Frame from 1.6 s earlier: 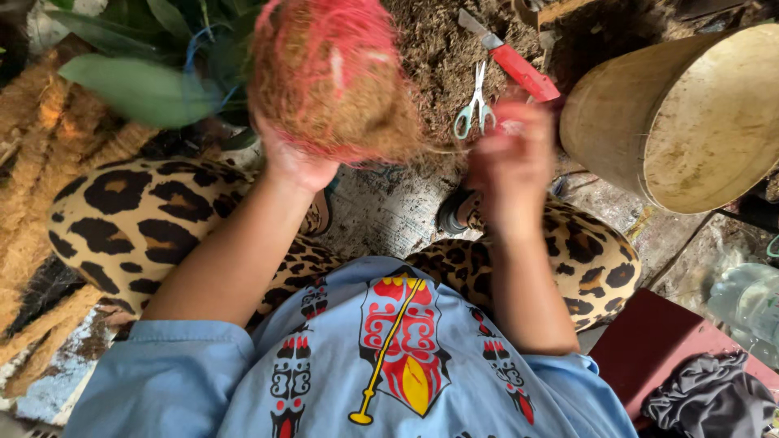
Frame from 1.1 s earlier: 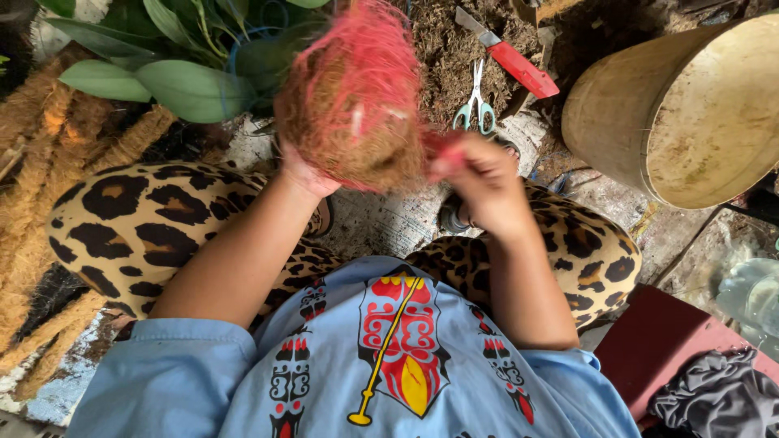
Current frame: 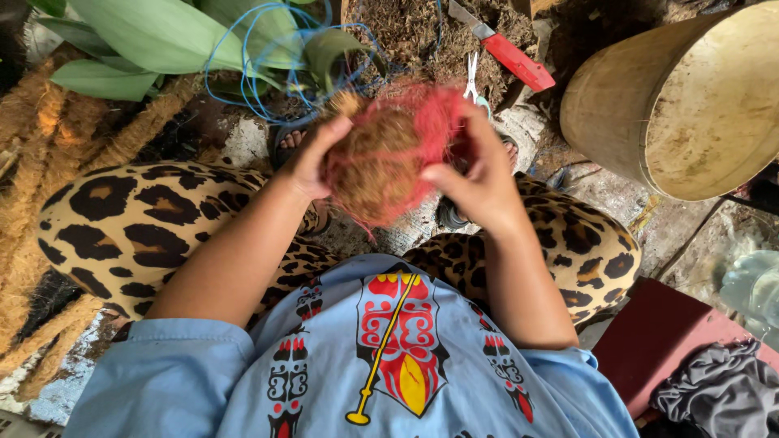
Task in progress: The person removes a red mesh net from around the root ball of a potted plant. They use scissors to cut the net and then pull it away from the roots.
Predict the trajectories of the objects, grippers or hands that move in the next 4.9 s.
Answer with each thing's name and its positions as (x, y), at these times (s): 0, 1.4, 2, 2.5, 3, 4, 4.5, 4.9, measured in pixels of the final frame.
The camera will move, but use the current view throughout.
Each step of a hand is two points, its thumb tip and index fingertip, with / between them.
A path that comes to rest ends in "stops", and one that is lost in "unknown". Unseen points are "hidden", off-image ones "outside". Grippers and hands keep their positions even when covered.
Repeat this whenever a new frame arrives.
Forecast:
leafy green plant with root ball: (341, 116) (295, 71) (330, 74) (335, 85) (320, 76) (335, 106) (360, 125) (361, 131)
red mesh net: (432, 128) (475, 263) (424, 149) (452, 182) (454, 222) (448, 162) (506, 166) (480, 165)
brown coconut fiber wrap: (375, 164) (347, 116) (393, 106) (384, 138) (378, 122) (394, 122) (394, 171) (396, 179)
blue string: (280, 63) (216, 66) (292, 70) (315, 69) (291, 63) (306, 99) (355, 102) (364, 110)
left hand: (338, 120)/(378, 112) (303, 70)/(304, 67) (350, 99)/(343, 69) (342, 97)/(349, 78) (317, 77)/(336, 69) (361, 106)/(361, 91) (383, 131)/(373, 125) (385, 143)/(368, 107)
right hand: (431, 170)/(447, 117) (496, 304)/(497, 274) (380, 178)/(402, 124) (416, 183)/(428, 180) (420, 225)/(427, 217) (428, 155)/(442, 159) (551, 126)/(550, 142) (457, 175)/(476, 146)

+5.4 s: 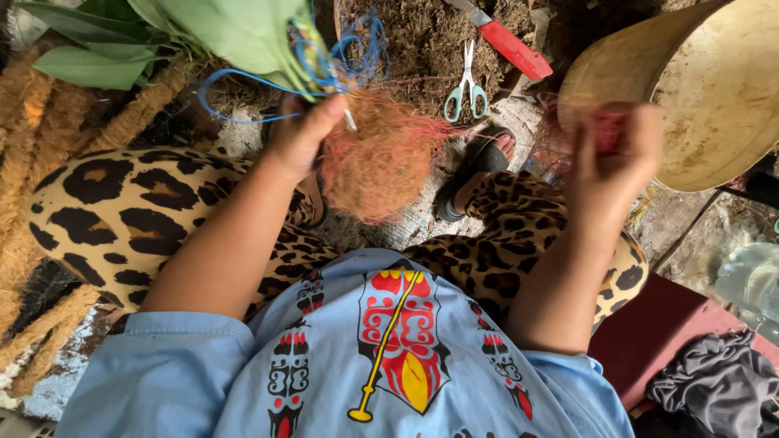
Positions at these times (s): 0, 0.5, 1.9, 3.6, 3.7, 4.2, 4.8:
leafy green plant with root ball: (335, 95) (345, 113) (327, 94) (326, 47) (335, 52) (417, 81) (398, 95)
red mesh net: (602, 131) (468, 180) (454, 176) hidden hidden hidden hidden
brown coconut fiber wrap: (377, 158) (374, 177) (353, 170) (383, 123) (393, 118) (432, 153) (420, 155)
blue string: (323, 63) (345, 72) (329, 44) (297, 26) (299, 26) (386, 72) (397, 96)
left hand: (340, 105)/(342, 86) (345, 118)/(353, 74) (281, 65)/(348, 109) (314, 42)/(351, 44) (334, 42)/(341, 46) (416, 87)/(417, 81) (419, 136)/(415, 95)
right hand: (577, 112)/(586, 120) (441, 174)/(448, 164) (424, 191)/(442, 143) unknown

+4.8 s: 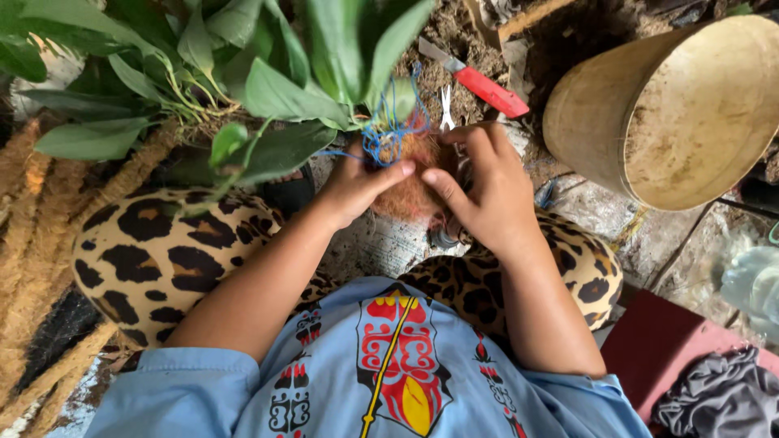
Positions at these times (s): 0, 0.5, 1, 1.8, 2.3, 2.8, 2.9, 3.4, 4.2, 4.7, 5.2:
leafy green plant with root ball: (387, 131) (398, 131) (392, 129) (380, 107) (390, 125) (381, 124) (379, 125) (375, 115) (382, 138) (334, 121) (370, 92)
brown coconut fiber wrap: (411, 185) (413, 202) (405, 193) (403, 170) (430, 178) (425, 156) (424, 156) (425, 158) (414, 182) (420, 152) (424, 150)
blue string: (387, 131) (403, 134) (411, 140) (375, 89) (394, 118) (388, 123) (387, 124) (381, 115) (359, 82) (345, 62) (340, 75)
left hand: (409, 167)/(404, 129) (400, 174)/(404, 130) (405, 167)/(388, 152) (371, 113)/(390, 121) (417, 176)/(416, 139) (392, 159)/(392, 155) (387, 158)/(382, 163) (368, 148)/(374, 137) (396, 144)/(385, 114) (334, 141)/(351, 131) (357, 128)/(366, 125)
right hand: (425, 180)/(448, 139) (423, 163)/(444, 132) (416, 164)/(433, 141) (447, 160)/(460, 155) (480, 143)/(479, 137) (434, 161)/(439, 128) (448, 156)/(442, 141) (471, 153)/(456, 135) (418, 146)/(423, 136) (459, 126)/(442, 105) (466, 139)/(472, 106)

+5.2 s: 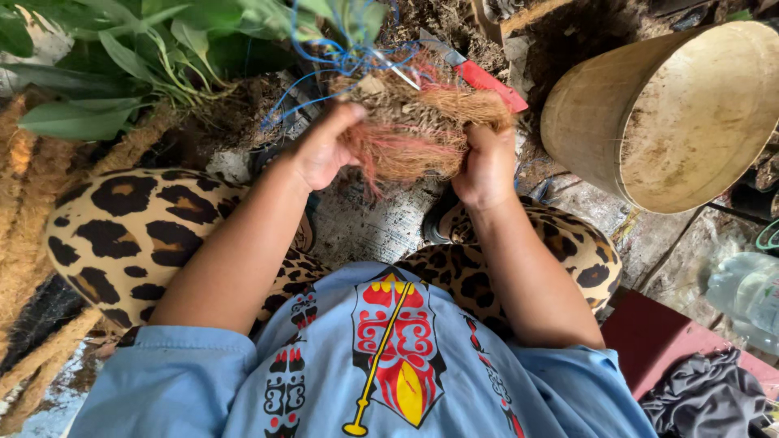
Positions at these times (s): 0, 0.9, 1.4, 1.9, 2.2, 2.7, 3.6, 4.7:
leafy green plant with root ball: (371, 79) (346, 89) (334, 74) (381, 115) (389, 126) (423, 83) (425, 131) (414, 105)
brown coconut fiber wrap: (424, 140) (431, 125) (434, 119) (416, 191) (413, 213) (404, 187) (360, 157) (444, 155)
blue string: (341, 61) (322, 80) (315, 65) (390, 100) (389, 107) (423, 51) (431, 91) (414, 93)
left hand: (357, 115)/(366, 113) (361, 131)/(361, 135) (358, 129)/(370, 130) (387, 175)/(394, 170) (376, 190)/(394, 153) (369, 130)/(375, 121) (366, 143)/(385, 106) (397, 160)/(376, 107)
right hand: (466, 130)/(474, 96) (430, 109)/(437, 74) (464, 150)/(472, 84) (430, 130)/(448, 105) (437, 122)/(444, 124) (483, 89)/(479, 96) (458, 158)/(445, 125) (447, 158)/(454, 142)

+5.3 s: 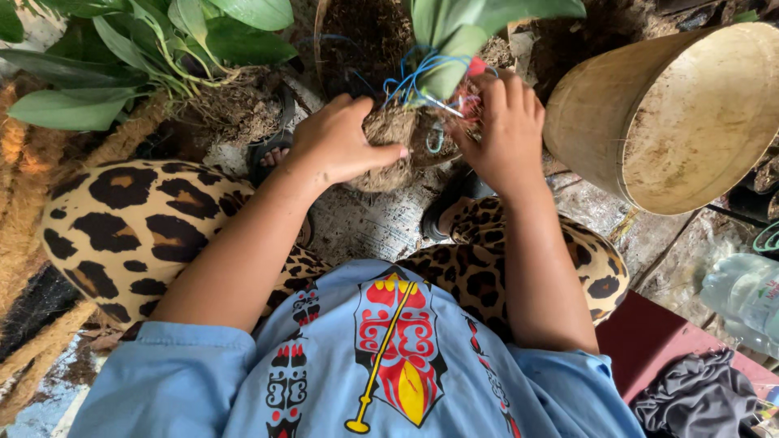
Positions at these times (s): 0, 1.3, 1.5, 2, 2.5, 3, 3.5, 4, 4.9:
brown coconut fiber wrap: (466, 116) (456, 144) (456, 144) (456, 144) (456, 144) (456, 144) (456, 144) (426, 149) (456, 106)
blue string: (420, 83) (456, 65) (469, 68) (419, 91) (440, 90) (410, 93) (406, 92) (409, 76) (413, 68)
left hand: (400, 159)/(366, 114) (390, 158)/(367, 88) (389, 161)/(366, 92) (389, 151)/(353, 85) (366, 153)/(356, 76) (395, 124)/(378, 93) (389, 127)/(380, 109) (395, 119)/(375, 111) (395, 125)/(392, 110)
right hand: (451, 129)/(482, 80) (498, 57)/(501, 55) (508, 45)/(517, 45) (418, 140)/(452, 104) (457, 111)/(476, 100) (423, 109)/(438, 98) (413, 99)/(432, 93) (430, 83)/(452, 67) (482, 95)/(482, 73)

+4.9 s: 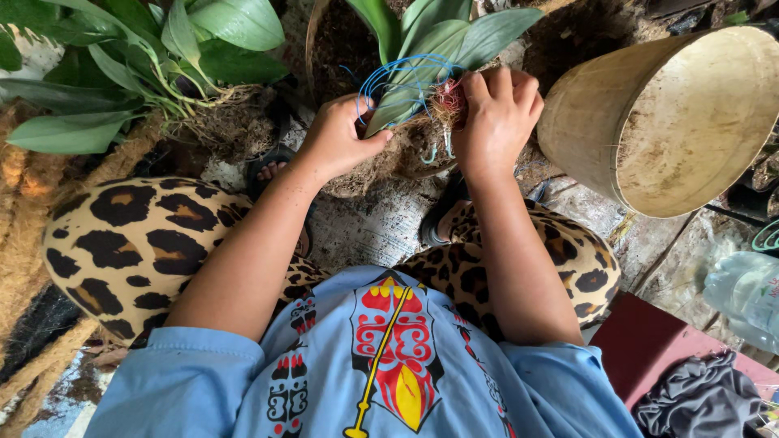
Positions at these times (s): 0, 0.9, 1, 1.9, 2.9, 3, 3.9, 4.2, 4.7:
leafy green plant with root ball: (389, 107) (411, 121) (411, 121) (410, 114) (409, 116) (410, 116) (411, 111) (413, 108) (410, 118)
brown coconut fiber wrap: (441, 116) (432, 182) stops
blue string: (402, 79) (395, 103) (395, 103) (404, 113) (407, 120) (408, 120) (412, 135) stops
left hand: (386, 134)/(383, 120) (385, 142)/(385, 123) (386, 149)/(390, 109) (402, 134)/(393, 122) (410, 143)/(394, 138) (410, 144)/(394, 139) (401, 147)/(391, 137) (407, 156)/(393, 146) (387, 138)/(384, 123)
right hand: (469, 103)/(469, 82) (406, 126)/(430, 104) (405, 137)/(431, 100) (415, 122)/(433, 109) (423, 113)/(435, 100) (426, 109)/(436, 99) (420, 134)/(425, 123) (429, 123)/(434, 115) (437, 115)/(430, 110)

